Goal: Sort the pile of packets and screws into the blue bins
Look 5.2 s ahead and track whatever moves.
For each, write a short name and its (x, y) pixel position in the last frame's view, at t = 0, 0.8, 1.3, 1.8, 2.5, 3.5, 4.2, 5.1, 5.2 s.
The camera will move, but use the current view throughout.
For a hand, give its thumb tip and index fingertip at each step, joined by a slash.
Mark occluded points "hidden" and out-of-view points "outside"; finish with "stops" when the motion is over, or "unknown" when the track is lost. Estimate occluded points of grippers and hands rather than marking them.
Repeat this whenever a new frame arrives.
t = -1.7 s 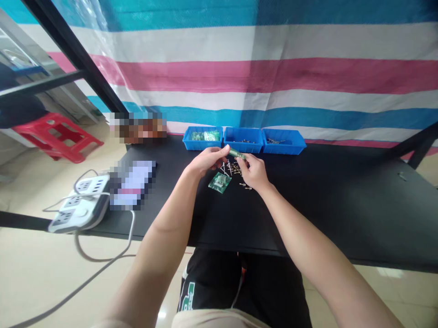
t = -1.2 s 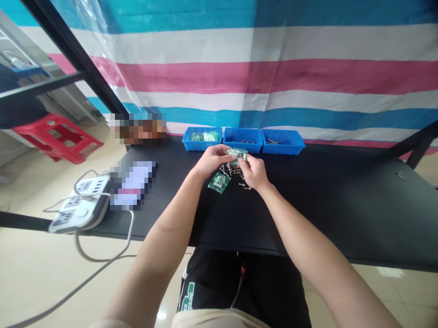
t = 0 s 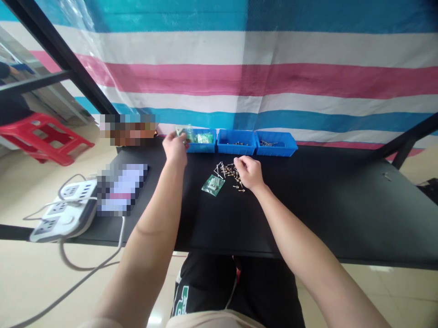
small green packet: (213, 185) (213, 185) (213, 185) (213, 185) (215, 180) (231, 157) (200, 139) (206, 138) (206, 138)
left hand: (187, 135)/(184, 131) (194, 135)/(196, 138) (201, 138)/(197, 141) (229, 179)/(214, 172) (223, 172)/(218, 167) (236, 161)/(232, 158) (202, 140)/(194, 135) (189, 136)/(191, 131) (193, 135)/(196, 136)
right hand: (235, 159)/(237, 169) (231, 161)/(235, 171) (231, 161)/(235, 172) (231, 162)/(234, 170) (229, 166)/(231, 171) (232, 160)/(235, 167) stops

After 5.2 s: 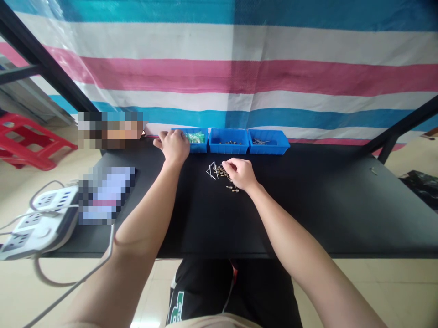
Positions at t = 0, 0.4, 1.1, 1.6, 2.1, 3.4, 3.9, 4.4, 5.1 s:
left hand: (182, 135)/(186, 136) (197, 141)/(196, 140) (223, 166)/(226, 164) (222, 166)/(226, 165) (221, 161)/(228, 158) (221, 159)/(224, 157) (219, 160)/(220, 154) (217, 162)/(220, 159) (221, 166)/(220, 164)
right hand: (222, 162)/(225, 171) (226, 165)/(224, 159) (225, 170)/(224, 173) (226, 170)/(224, 172) (227, 163)/(226, 167) (223, 162)/(220, 155) (233, 159)/(239, 139) (233, 159)/(239, 141) (229, 160)/(230, 149)

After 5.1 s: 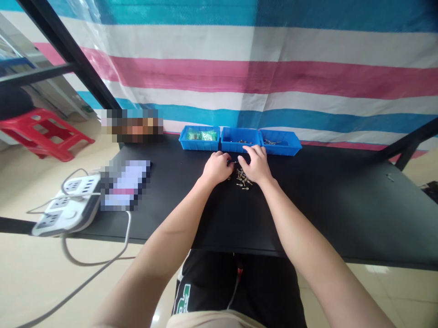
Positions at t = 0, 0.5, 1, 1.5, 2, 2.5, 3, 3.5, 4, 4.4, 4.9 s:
left hand: (232, 163)/(231, 161) (232, 166)/(234, 166) (234, 158)/(233, 156) (239, 153)/(236, 155) (243, 157)/(245, 153) (235, 155)/(236, 139) (236, 152)/(231, 134) (233, 152)/(229, 136) (231, 152)/(228, 139) stops
right hand: (240, 157)/(241, 147) (239, 166)/(237, 170) (236, 165)/(235, 167) (237, 159)/(236, 163) (244, 155)/(242, 162) (247, 152)/(246, 162) (240, 155)/(242, 166) (240, 156)/(241, 166) (238, 158)/(240, 166) (238, 158)/(240, 166) (231, 169)/(233, 163)

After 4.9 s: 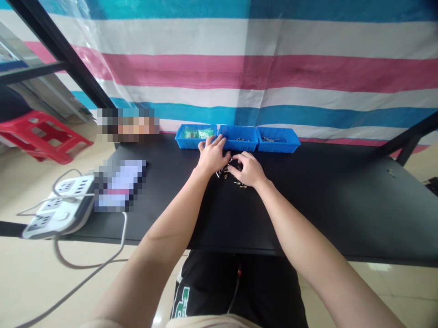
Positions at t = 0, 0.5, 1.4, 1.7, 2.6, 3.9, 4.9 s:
left hand: (229, 152)/(227, 139) (227, 153)/(227, 139) (238, 155)/(244, 146) (240, 157)/(247, 148) (235, 157)/(244, 146) (236, 158)/(243, 147) (229, 154)/(226, 134)
right hand: (229, 167)/(230, 161) (230, 168)/(229, 170) (242, 150)/(246, 148) (244, 151)/(248, 149) (240, 150)/(239, 153) (239, 152)/(239, 156) (236, 154)/(237, 160)

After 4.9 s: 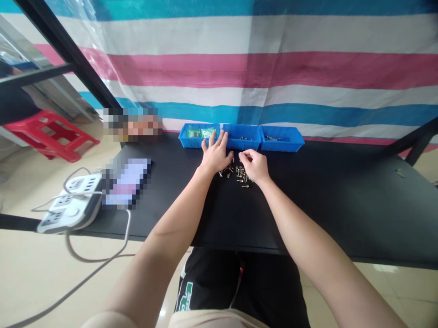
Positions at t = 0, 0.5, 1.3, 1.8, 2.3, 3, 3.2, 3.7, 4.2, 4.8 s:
left hand: (232, 153)/(229, 132) (230, 152)/(230, 133) (231, 152)/(231, 136) (231, 152)/(230, 136) (231, 152)/(229, 136) (226, 149)/(226, 131) (216, 146)/(224, 133) (219, 145)/(227, 139) (222, 145)/(229, 141) (224, 146)/(230, 142)
right hand: (239, 153)/(239, 159) (239, 153)/(239, 159) (238, 154)/(239, 160) (238, 154)/(239, 160) (238, 155)/(238, 160) (238, 156)/(237, 159) (239, 163)/(233, 158) (230, 169)/(225, 163) (230, 171)/(228, 171) (229, 167)/(231, 162)

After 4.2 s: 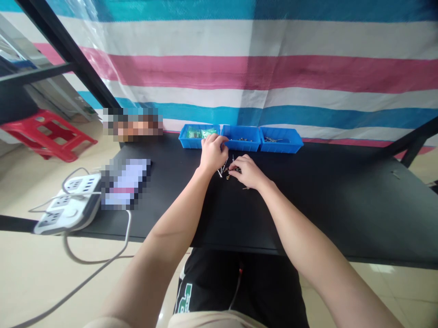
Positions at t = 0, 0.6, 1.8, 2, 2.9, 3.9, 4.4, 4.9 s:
left hand: (223, 146)/(229, 142) (225, 147)/(230, 143) (249, 163)/(260, 147) (247, 163)/(262, 147) (239, 152)/(233, 128) (234, 153)/(232, 138) (233, 155)/(231, 138) (231, 150)/(231, 138)
right hand: (229, 172)/(228, 172) (229, 167)/(231, 162) (259, 140)/(253, 154) (260, 139)/(254, 154) (255, 143)/(243, 156) (244, 148)/(239, 162) (239, 152)/(239, 165) (234, 165)/(239, 160)

